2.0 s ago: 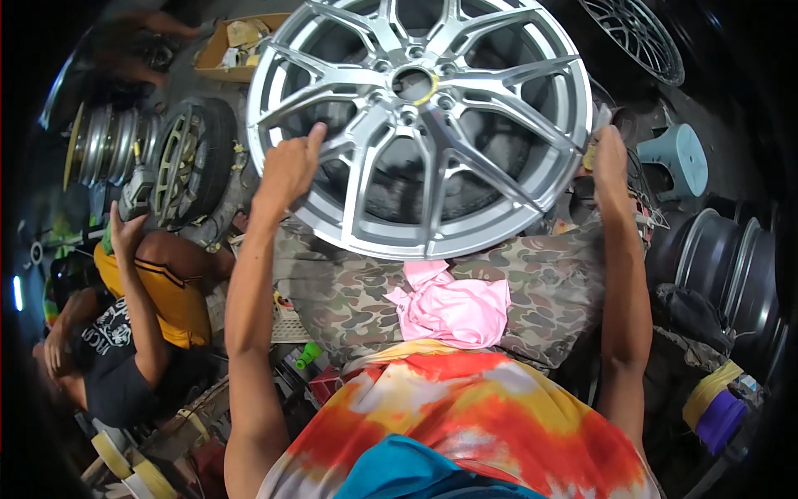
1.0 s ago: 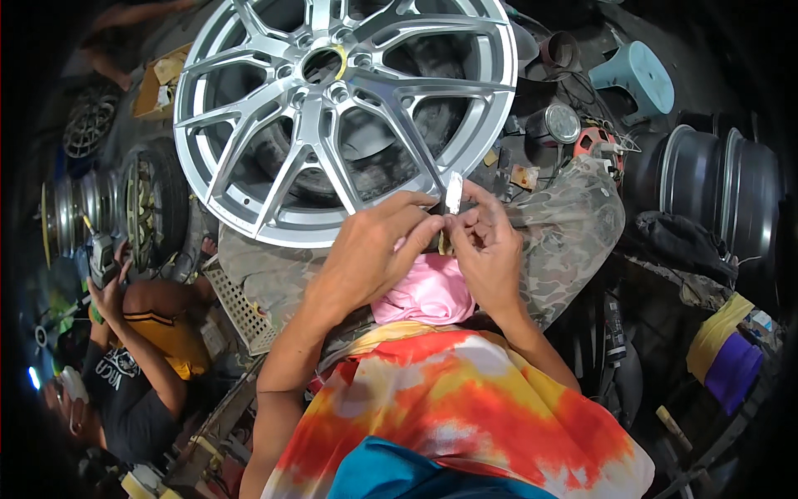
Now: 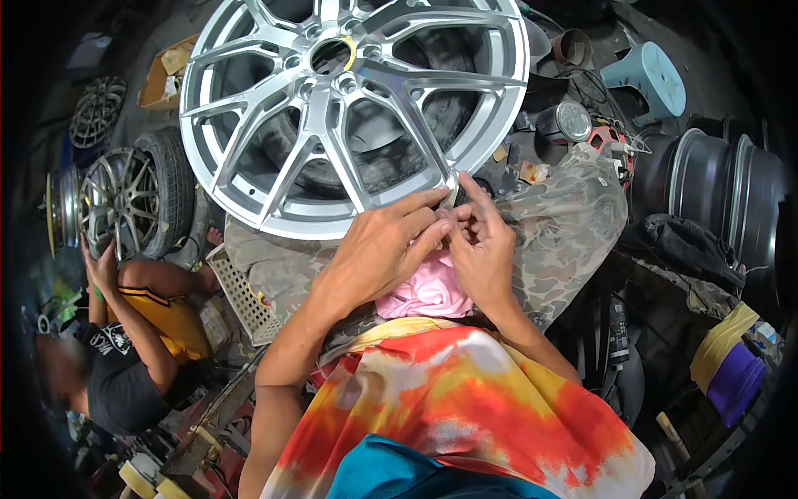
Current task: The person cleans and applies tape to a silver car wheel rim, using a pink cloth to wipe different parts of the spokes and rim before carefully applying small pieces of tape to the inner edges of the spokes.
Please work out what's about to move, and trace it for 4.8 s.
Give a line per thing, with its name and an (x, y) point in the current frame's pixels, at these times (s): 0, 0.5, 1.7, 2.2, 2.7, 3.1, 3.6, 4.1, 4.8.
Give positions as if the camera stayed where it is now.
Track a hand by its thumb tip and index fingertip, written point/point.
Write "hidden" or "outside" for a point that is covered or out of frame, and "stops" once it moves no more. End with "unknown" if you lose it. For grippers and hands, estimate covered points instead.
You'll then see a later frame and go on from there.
small blade with tape-wrapped handle: (449, 200) (446, 203) (433, 174) (423, 150) (414, 133) (414, 131) (403, 112) (410, 119) (577, 86)
left hand: (440, 225)/(426, 225) (438, 228)/(428, 228) (427, 193)/(421, 192) (413, 167)/(408, 171) (404, 146)/(401, 149) (403, 144)/(399, 150) (392, 124)/(392, 128) (379, 123)/(379, 130) (401, 143)/(424, 122)
right hand: (443, 213)/(461, 175) (442, 229)/(461, 181) (427, 203)/(449, 154) (418, 180)/(439, 131) (409, 163)/(430, 116) (409, 162)/(431, 114) (395, 141)/(417, 100) (409, 135)/(440, 91) (569, 93)/(586, 69)

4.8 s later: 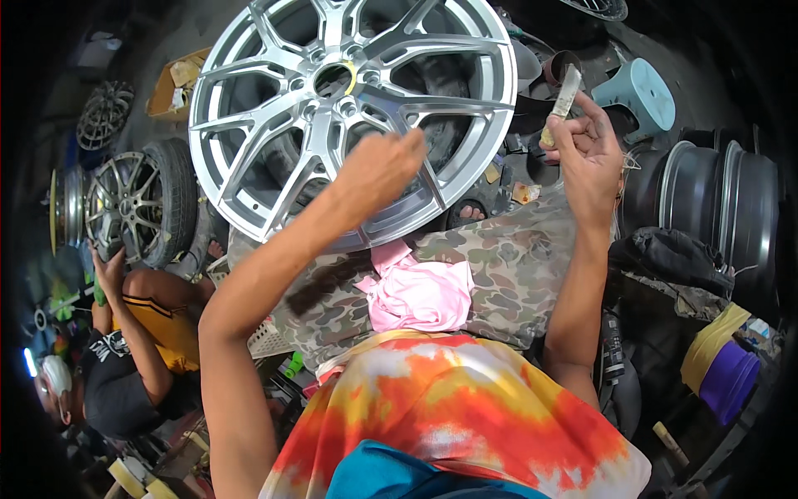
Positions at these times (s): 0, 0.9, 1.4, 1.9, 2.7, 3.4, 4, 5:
small blade with tape-wrapped handle: (561, 107) (518, 83) (385, 73) (393, 66) (388, 79) (389, 71) (381, 73) (377, 74)
left hand: (398, 165)/(419, 145) (230, 234)/(220, 230) (260, 223)/(246, 220) (260, 204)/(254, 203) (266, 209)/(254, 207) (268, 204)/(253, 203) (265, 207)/(249, 206) (260, 210)/(250, 203)
right hand: (554, 115)/(571, 91) (524, 89)/(513, 77) (379, 74)/(377, 65) (378, 74)/(378, 64) (381, 83)/(381, 74) (381, 75)/(383, 67) (371, 78)/(373, 70) (371, 79)/(373, 71)

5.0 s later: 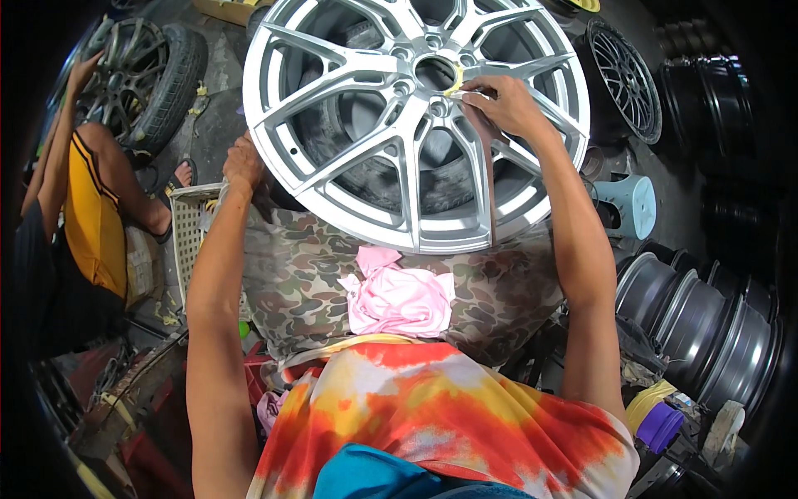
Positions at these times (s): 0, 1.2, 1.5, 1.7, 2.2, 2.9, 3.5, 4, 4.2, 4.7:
small blade with tape-wrapped handle: (471, 92) (477, 100) (473, 101) (476, 105) (474, 104) (479, 111) (479, 113) (485, 125) stops
right hand: (466, 93)/(467, 86) (479, 101)/(475, 92) (474, 101)/(470, 91) (477, 105)/(473, 95) (475, 105)/(473, 95) (479, 110)/(475, 99) (480, 113)/(479, 101) (490, 124)/(487, 113) stops

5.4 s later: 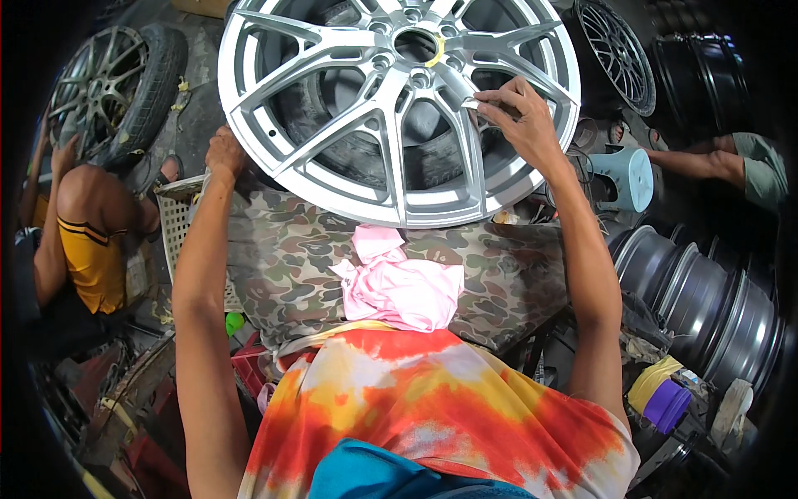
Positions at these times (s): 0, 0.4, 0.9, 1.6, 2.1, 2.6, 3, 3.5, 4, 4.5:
small blade with tape-wrapped handle: (479, 105) (483, 123) (482, 125) (484, 158) (492, 198) (492, 207) (494, 211) (505, 214) (596, 172) (599, 182)
left hand: (236, 138)/(221, 134) (237, 139)/(226, 130) (238, 142)/(227, 127) (234, 141)/(223, 126) (233, 134)/(225, 126) (235, 139)/(221, 126) (234, 135)/(221, 129) (220, 150)/(208, 140) (345, 199)/(354, 199) (494, 160)/(476, 163)
right hand: (483, 106)/(479, 93) (489, 125)/(485, 111) (486, 126)/(483, 113) (490, 164)/(488, 148) (497, 200)/(496, 184) (499, 209)/(500, 194) (499, 213)/(500, 197) (514, 218)/(515, 204) (597, 176)/(601, 167) (602, 184)/(604, 180)

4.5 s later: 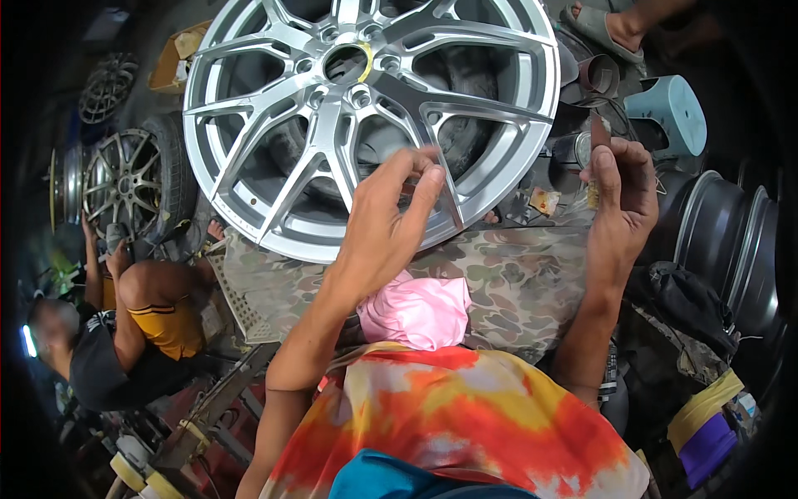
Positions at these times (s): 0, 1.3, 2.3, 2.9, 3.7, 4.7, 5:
small blade with tape-wrapped handle: (597, 147) (451, 203) (460, 139) (459, 140) (459, 142) (442, 162) (440, 159)
left hand: (439, 168)/(433, 173) (438, 204)/(437, 197) (465, 202)/(449, 200) (462, 197)/(444, 199) (458, 198)/(443, 201) (424, 185)/(411, 189) (419, 183)/(409, 188)
right hand: (601, 149)/(605, 141) (463, 202)/(462, 193) (465, 134)/(461, 132) (463, 133)/(457, 131) (460, 133)/(457, 136) (437, 165)/(453, 143) (431, 162)/(449, 142)

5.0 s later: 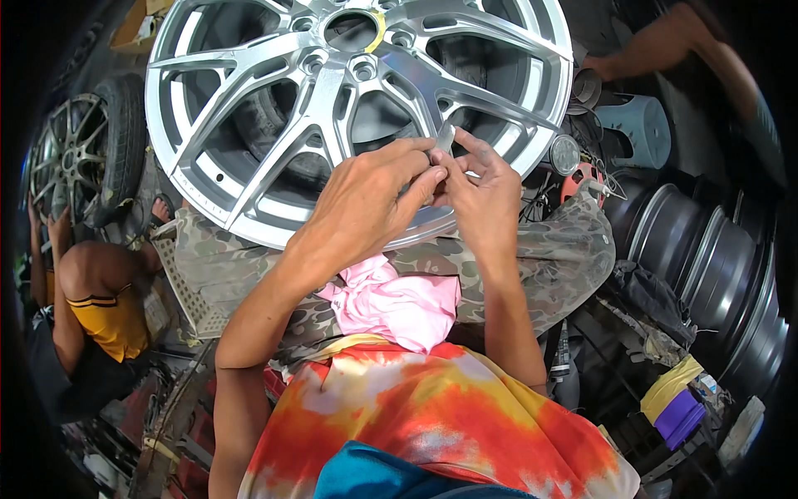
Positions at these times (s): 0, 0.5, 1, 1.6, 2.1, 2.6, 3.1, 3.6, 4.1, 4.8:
small blade with tape-wrapped handle: (443, 147) (440, 138) (442, 140) (471, 140) (552, 122) (574, 108) (561, 80) (554, 77) (554, 78) (565, 96)
left hand: (434, 172)/(417, 175) (434, 167)/(416, 170) (432, 169)/(419, 169) (449, 180)/(445, 173) unknown
right hand: (437, 149)/(451, 130) (435, 144)/(450, 124) (435, 144)/(451, 126) (477, 131)/(490, 109) (552, 113)/(563, 87) (576, 104)/(590, 82) (570, 79)/(584, 60) (556, 69)/(569, 46) (556, 70)/(570, 49) (588, 108)/(604, 89)

